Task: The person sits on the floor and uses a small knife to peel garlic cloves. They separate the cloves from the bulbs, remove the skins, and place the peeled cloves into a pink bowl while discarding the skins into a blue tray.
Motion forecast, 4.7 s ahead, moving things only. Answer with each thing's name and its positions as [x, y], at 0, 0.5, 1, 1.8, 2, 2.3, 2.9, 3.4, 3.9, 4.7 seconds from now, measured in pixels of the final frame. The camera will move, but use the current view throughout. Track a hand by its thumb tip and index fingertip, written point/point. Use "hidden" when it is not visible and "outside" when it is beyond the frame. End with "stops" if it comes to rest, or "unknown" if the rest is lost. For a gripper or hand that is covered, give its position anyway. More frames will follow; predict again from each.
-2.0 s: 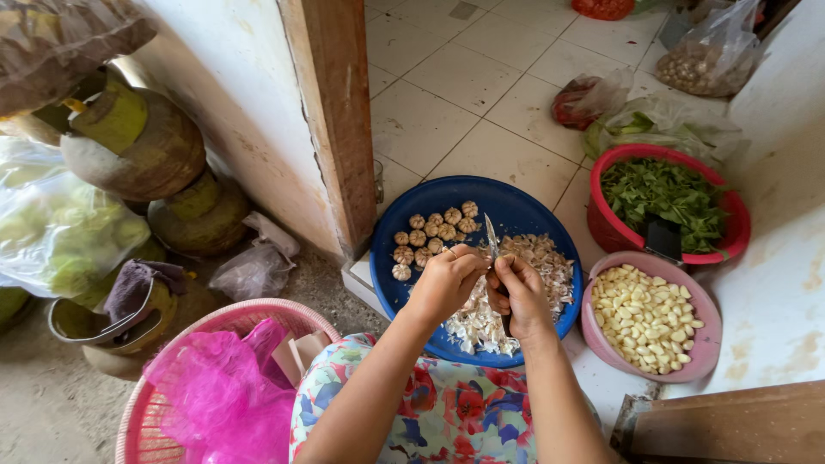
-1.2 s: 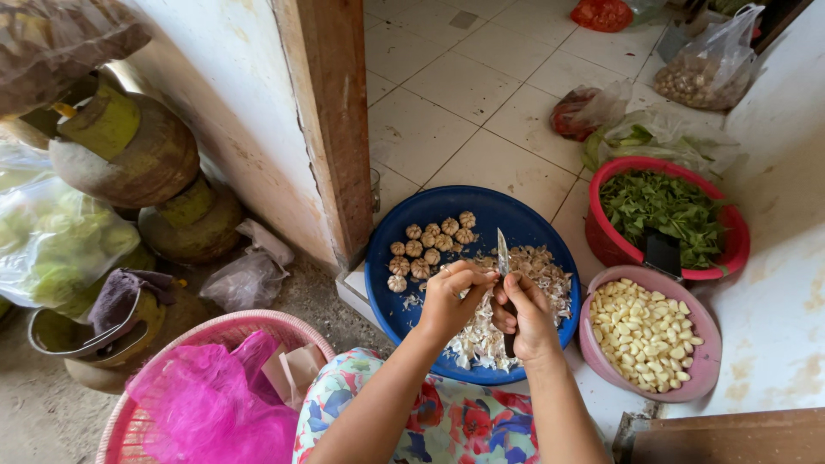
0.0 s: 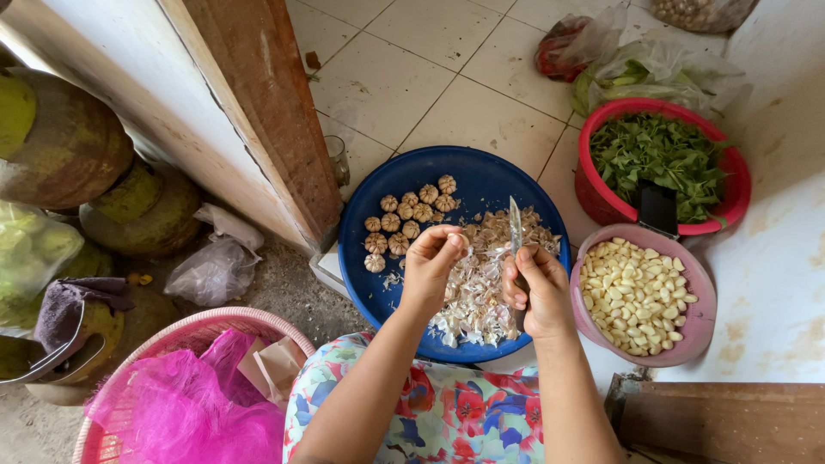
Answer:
small paring knife: [517, 245] [536, 259] [499, 249] [484, 242] [488, 249] [485, 251] [487, 251] [487, 246] [481, 247] [487, 253]
left hand: [457, 240]/[458, 233] [465, 242]/[464, 244] [472, 243]/[471, 230] [469, 242]/[471, 233] [467, 243]/[468, 235] [466, 242]/[465, 237] [468, 243]/[469, 237] [470, 245]/[475, 234] [473, 249]/[474, 242] [475, 249]/[476, 241]
right hand: [524, 251]/[520, 263] [513, 253]/[514, 251] [497, 258]/[489, 237] [493, 258]/[483, 241] [488, 262]/[478, 240] [485, 263]/[474, 246] [490, 264]/[480, 247] [497, 262]/[486, 245] [489, 265]/[482, 245] [489, 263]/[481, 244]

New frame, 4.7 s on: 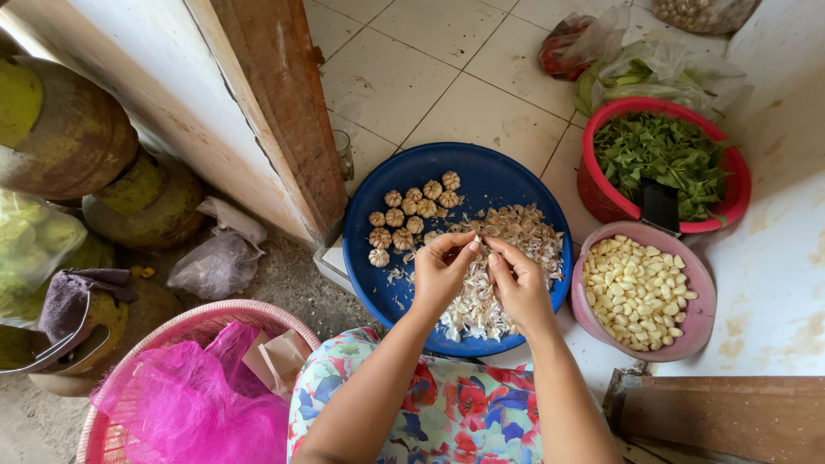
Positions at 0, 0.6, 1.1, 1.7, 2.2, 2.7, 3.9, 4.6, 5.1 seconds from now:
small paring knife: [489, 249] [490, 245] [490, 246] [494, 244] [533, 244] [535, 262] [539, 250] [511, 262] [478, 256]
garlic clove: [476, 240] [470, 241] [475, 241] [478, 238] [472, 247] [507, 258] hidden hidden hidden
partial garlic bulb: hidden hidden hidden hidden hidden hidden hidden [471, 231] [460, 245]
left hand: [476, 245]/[477, 237] [462, 234]/[472, 232] [480, 247]/[476, 233] [472, 241]/[478, 225] [466, 240]/[477, 234] [492, 253]/[490, 246] [442, 292]/[443, 289] [483, 230]/[484, 233] [454, 237]/[466, 246]
right hand: [491, 259]/[483, 240] [502, 258]/[488, 240] [497, 259]/[484, 242] [506, 258]/[490, 239] [522, 245]/[510, 240] [510, 264]/[513, 257] [523, 253]/[526, 240] [490, 262]/[500, 240] [463, 267]/[469, 258]

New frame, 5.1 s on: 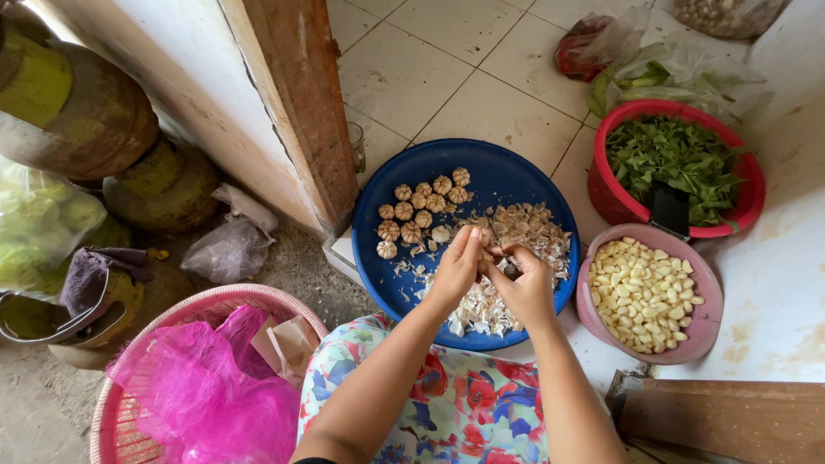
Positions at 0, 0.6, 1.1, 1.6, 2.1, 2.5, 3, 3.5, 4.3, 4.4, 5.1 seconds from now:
small paring knife: [500, 253] [522, 244] [522, 239] [489, 241] [485, 240] [482, 236] [488, 231] [504, 238] [509, 250] stops
partial garlic bulb: [482, 241] [474, 248] [477, 258] [466, 255] [463, 256] [458, 253] [465, 254] [472, 260] [466, 246] stops
garlic clove: hidden [498, 244] [500, 251] [475, 240] [471, 239] [476, 241] [487, 239] [492, 245] stops
left hand: [476, 232]/[488, 242] [460, 230]/[476, 241] [502, 253]/[508, 250] [474, 235]/[474, 238] [471, 238]/[473, 238] [477, 239]/[479, 240] [484, 240]/[486, 240] [482, 239]/[494, 240] [494, 248]/[491, 233] stops
right hand: [484, 263]/[491, 253] [506, 243]/[498, 250] [512, 245]/[506, 225] [490, 256]/[490, 228] [488, 254]/[487, 230] [488, 253]/[487, 238] [493, 249]/[490, 249] [512, 249]/[508, 256] [511, 255]/[506, 244] [505, 258]/[502, 243] [506, 255]/[500, 241]

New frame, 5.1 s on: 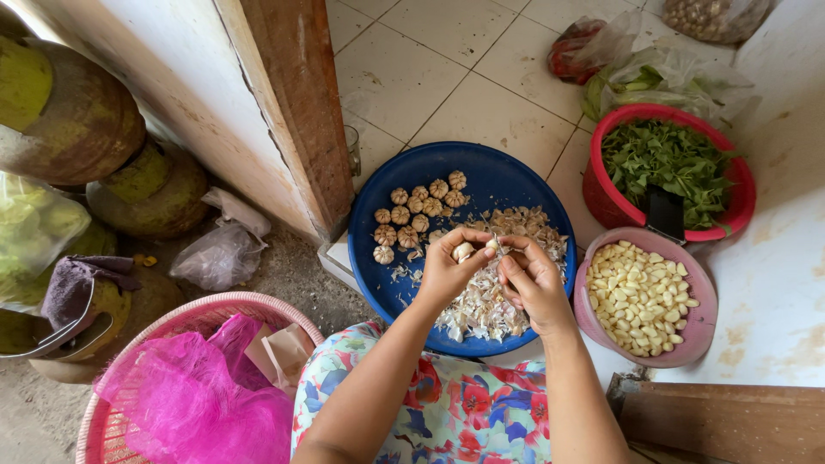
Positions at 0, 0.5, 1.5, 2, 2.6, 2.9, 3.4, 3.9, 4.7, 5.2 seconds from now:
small paring knife: [504, 250] [502, 242] [509, 251] [509, 243] [534, 249] [550, 249] [553, 259] [541, 264] [537, 239] [511, 244]
partial garlic bulb: [463, 253] [462, 250] [461, 249] [464, 249] [458, 246] [459, 249] [483, 264] [480, 256] [472, 247] [464, 251]
garlic clove: [492, 245] [491, 242] [491, 242] [491, 243] [486, 240] [488, 243] [523, 263] hidden hidden hidden
left hand: [491, 251]/[490, 240] [489, 250]/[489, 236] [490, 245]/[490, 239] [495, 250]/[491, 238] [483, 240]/[485, 227] [485, 245]/[482, 238] [506, 263]/[503, 255] [463, 232]/[480, 244] [464, 230]/[476, 230] [484, 242]/[487, 239]
right hand: [505, 259]/[498, 245] [512, 256]/[502, 244] [511, 259]/[503, 243] [516, 255]/[507, 241] [538, 248]/[529, 233] [529, 251]/[531, 246] [534, 255]/[531, 258] [515, 260]/[525, 257] [516, 242]/[510, 240] [496, 251]/[500, 239]

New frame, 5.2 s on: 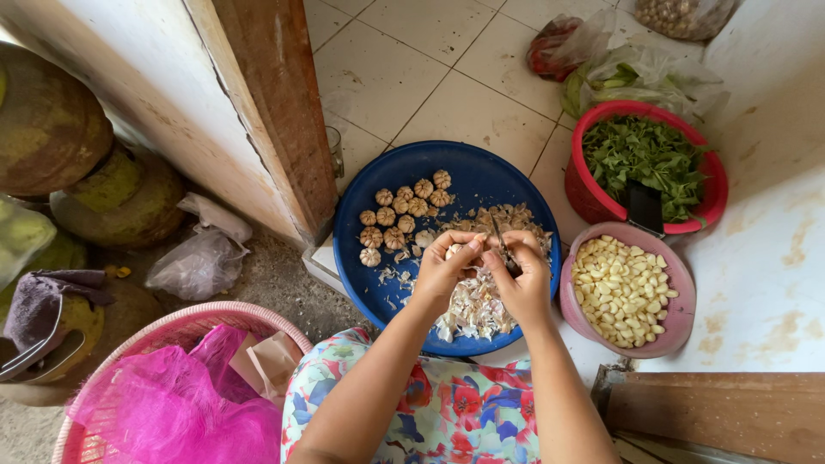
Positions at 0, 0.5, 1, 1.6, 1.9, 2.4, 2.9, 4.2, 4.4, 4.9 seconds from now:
small paring knife: [503, 245] [483, 243] [481, 245] [499, 252] [503, 256] [507, 252] [503, 252] [496, 247] stops
garlic clove: [483, 241] [468, 239] [467, 242] [483, 248] [485, 252] [495, 263] [492, 258] [483, 238] stops
left hand: [475, 243]/[478, 240] [469, 241]/[469, 241] [472, 244]/[471, 247] [480, 252]/[480, 253] [479, 256]/[479, 256] [484, 259]/[494, 258] [488, 257]/[493, 249] [480, 249]/[480, 229] stops
right hand: [488, 252]/[492, 240] [486, 257]/[484, 230] [487, 259]/[484, 243] [492, 255]/[490, 256] [492, 256]/[494, 262] [517, 257]/[517, 266] [510, 260]/[511, 268] [499, 255]/[489, 244] stops

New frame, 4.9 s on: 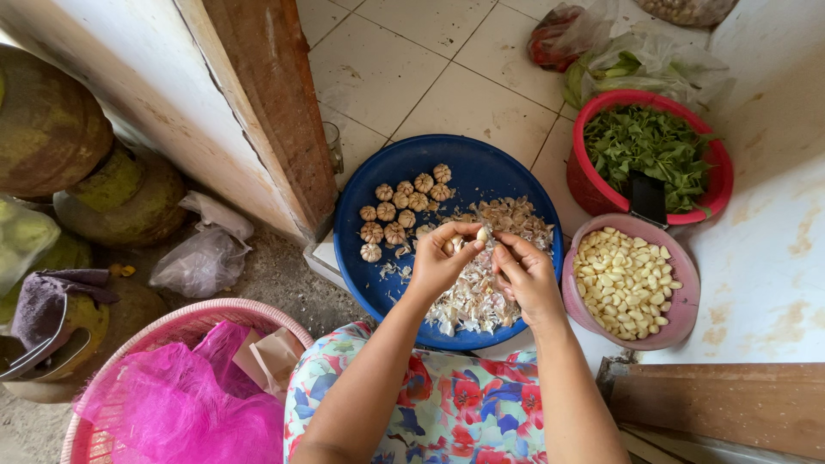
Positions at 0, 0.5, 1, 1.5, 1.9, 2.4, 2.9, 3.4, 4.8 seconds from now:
small paring knife: [498, 241] [490, 235] [493, 240] [493, 239] [512, 237] [494, 233] [523, 238] [520, 243] [477, 243]
garlic clove: [483, 233] [478, 234] [479, 234] [477, 232] [481, 237] [476, 231] [472, 231] [477, 232] [462, 237]
left hand: [482, 244]/[482, 229] [481, 238]/[478, 229] [481, 239]/[477, 230] [479, 236]/[474, 229] [482, 242]/[481, 232] [472, 235]/[475, 227] [465, 231]/[470, 222] [469, 236]/[473, 222] [462, 232]/[459, 230]
right hand: [499, 251]/[489, 235] [499, 250]/[488, 237] [495, 251]/[486, 235] [489, 247]/[485, 231] [504, 238]/[500, 224] [498, 247]/[490, 231] [511, 238]/[512, 226] [501, 244]/[505, 231] [485, 258]/[481, 230]

